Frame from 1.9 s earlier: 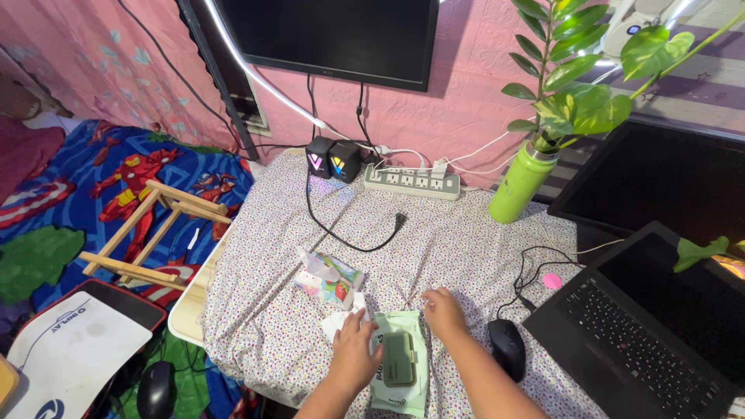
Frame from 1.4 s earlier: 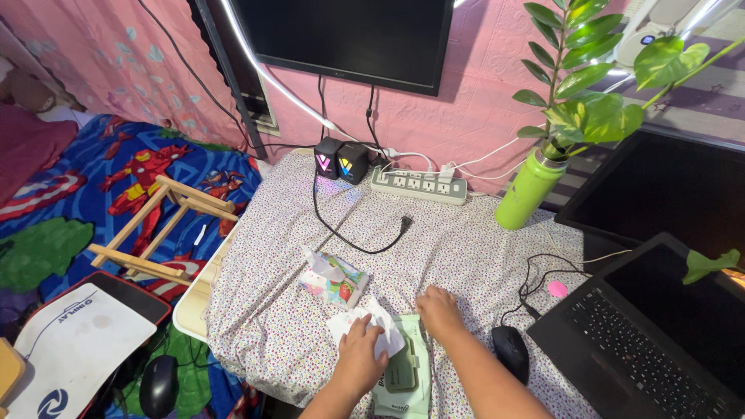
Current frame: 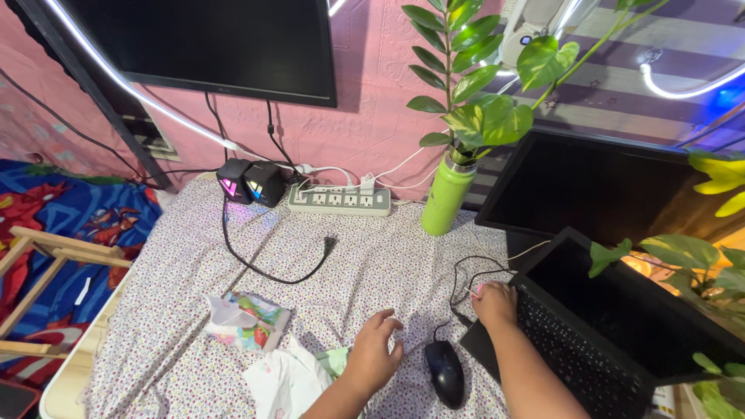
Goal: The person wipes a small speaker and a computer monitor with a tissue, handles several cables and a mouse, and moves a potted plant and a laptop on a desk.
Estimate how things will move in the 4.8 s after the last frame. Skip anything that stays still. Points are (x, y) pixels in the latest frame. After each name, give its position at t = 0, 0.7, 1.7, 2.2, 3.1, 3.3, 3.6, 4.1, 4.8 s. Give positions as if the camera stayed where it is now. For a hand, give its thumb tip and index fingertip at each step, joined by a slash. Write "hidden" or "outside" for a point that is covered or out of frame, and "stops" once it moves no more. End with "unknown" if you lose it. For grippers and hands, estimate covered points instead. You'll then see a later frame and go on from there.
pink round wrapper: (480, 291) (479, 292) (447, 368) outside outside outside outside hidden hidden
left hand: (400, 343)/(399, 329) (389, 347)/(387, 336) (400, 371)/(400, 363) outside outside outside outside outside outside
right hand: (473, 296)/(481, 298) (479, 286)/(485, 286) (451, 364)/(448, 362) outside outside outside outside outside outside

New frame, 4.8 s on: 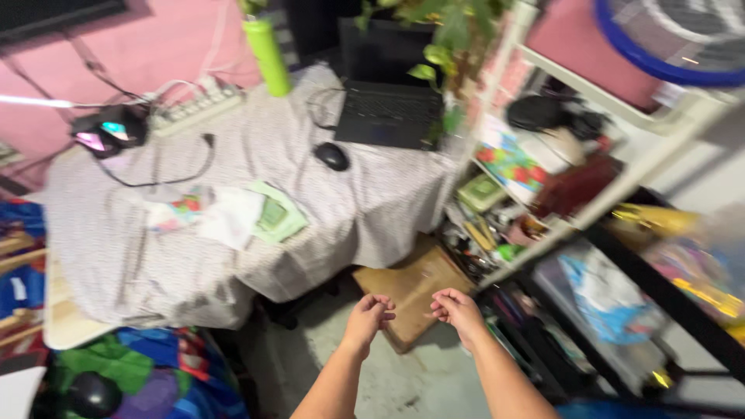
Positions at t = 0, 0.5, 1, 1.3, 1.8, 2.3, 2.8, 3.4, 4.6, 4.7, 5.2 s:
clear plastic measuring cup: hidden (463, 137) (463, 137) (463, 137) (477, 134) (478, 129) (340, 111) (169, 184) outside outside outside
left hand: (383, 304)/(385, 303) (303, 269)/(307, 267) (283, 243)/(287, 240) (295, 211)/(299, 210) (353, 170)/(355, 171) (367, 167)/(371, 166) (326, 157)/(324, 147) (206, 208)/(164, 193) outside outside outside
right hand: (439, 296)/(435, 297) (364, 256)/(361, 258) (361, 218)/(357, 220) (381, 187)/(379, 188) (464, 166)/(486, 159) (468, 163)/(467, 169) (356, 161)/(359, 159) (237, 213)/(235, 214) outside outside outside

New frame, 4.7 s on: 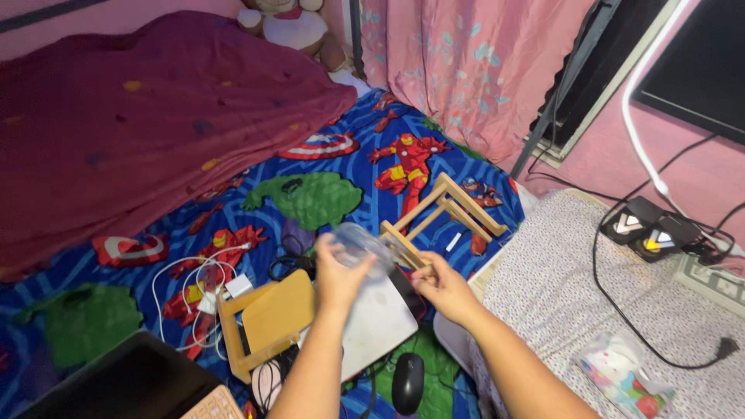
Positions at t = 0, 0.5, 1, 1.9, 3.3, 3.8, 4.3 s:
clear plastic measuring cup: (356, 249) (340, 217) (331, 209) (336, 219) hidden hidden hidden
left hand: (374, 258)/(331, 235) (358, 227)/(321, 210) (348, 218)/(312, 203) (437, 270)/(421, 235) outside outside outside
right hand: (416, 285)/(417, 259) (396, 279)/(392, 264) (406, 280)/(404, 271) (460, 292)/(458, 280) outside outside outside

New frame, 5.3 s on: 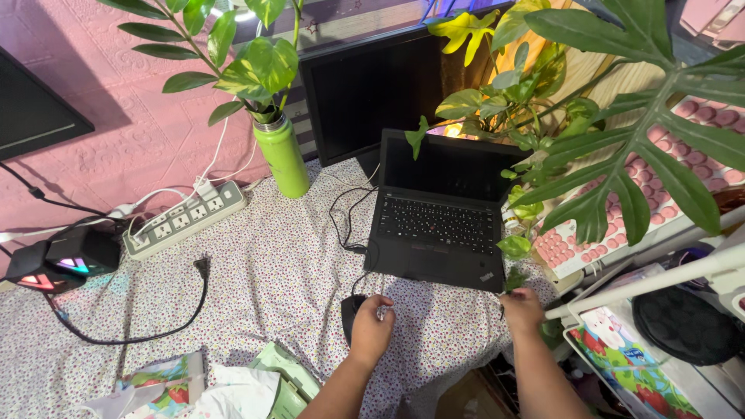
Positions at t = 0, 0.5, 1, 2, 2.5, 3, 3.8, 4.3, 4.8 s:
green sprig with black reed sticks: (513, 283) (403, 297) (403, 305) (391, 296) (411, 285) (411, 275) (416, 283) (400, 267) (389, 269)
small green glass bottle: hidden hidden hidden hidden hidden hidden (434, 315) (422, 302) (414, 300)
left hand: (390, 312)/(389, 306) (418, 307)/(422, 302) (412, 316)/(415, 320) (402, 302)/(411, 305) (417, 294)/(428, 293) (420, 291)/(424, 294) (424, 294)/(434, 295) (409, 282)/(422, 288) (400, 282)/(414, 285)
right hand: (501, 288)/(514, 284) (418, 324)/(415, 311) (505, 298)/(512, 288) (462, 302)/(465, 302) (484, 287)/(482, 283) (518, 241)/(537, 226) (438, 319)/(438, 297) (500, 222)/(510, 212) (507, 238)/(516, 230)

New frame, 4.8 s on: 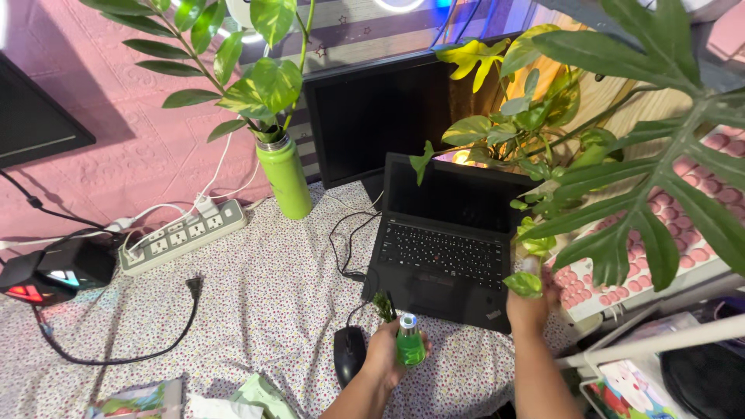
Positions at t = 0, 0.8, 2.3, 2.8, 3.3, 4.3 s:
green sprig with black reed sticks: (384, 308) (182, 395) outside outside outside outside
small green glass bottle: (410, 342) (259, 398) outside outside outside hidden
white bottle with gold cap: (530, 269) (276, 377) outside stops
left hand: (397, 318)/(412, 323) (235, 377)/(243, 375) outside outside outside outside
right hand: (514, 279)/(524, 271) (296, 393)/(293, 365) outside outside outside outside

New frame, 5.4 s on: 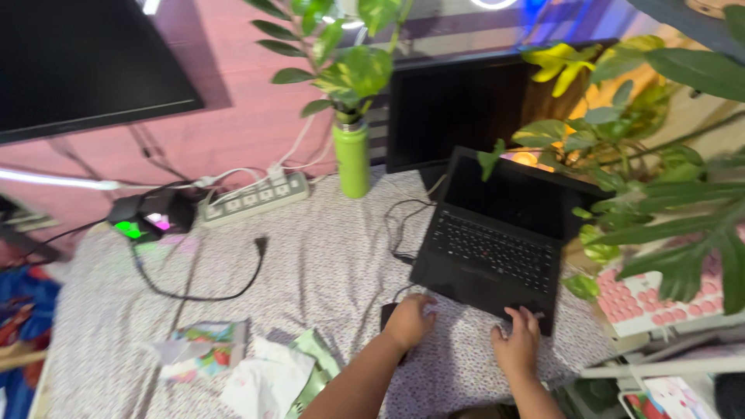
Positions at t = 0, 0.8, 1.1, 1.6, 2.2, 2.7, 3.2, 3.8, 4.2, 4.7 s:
black wired mouse: (391, 326) (391, 326) (391, 326) (391, 326) (391, 326) (369, 301) (364, 306) stops
black laptop: (501, 239) (501, 239) (501, 239) (501, 239) (501, 239) (501, 239) (497, 239) (500, 240) (495, 255) (493, 287)
left hand: (430, 314)/(429, 302) (407, 265)/(413, 257) (407, 266)/(411, 258) (393, 263)/(395, 256) (240, 293)/(238, 289) (189, 330)/(192, 327) (391, 297)/(390, 288) (426, 274)/(416, 269) (419, 298)/(414, 296) (417, 332)/(404, 327)
right hand: (495, 328)/(508, 310) (514, 324)/(543, 302) (512, 321)/(547, 303) (516, 326)/(552, 306) (404, 313)/(408, 289) (362, 317)/(373, 280) (518, 295)/(530, 284) (550, 277)/(553, 282) (562, 293)/(575, 287) (547, 316)/(562, 322)

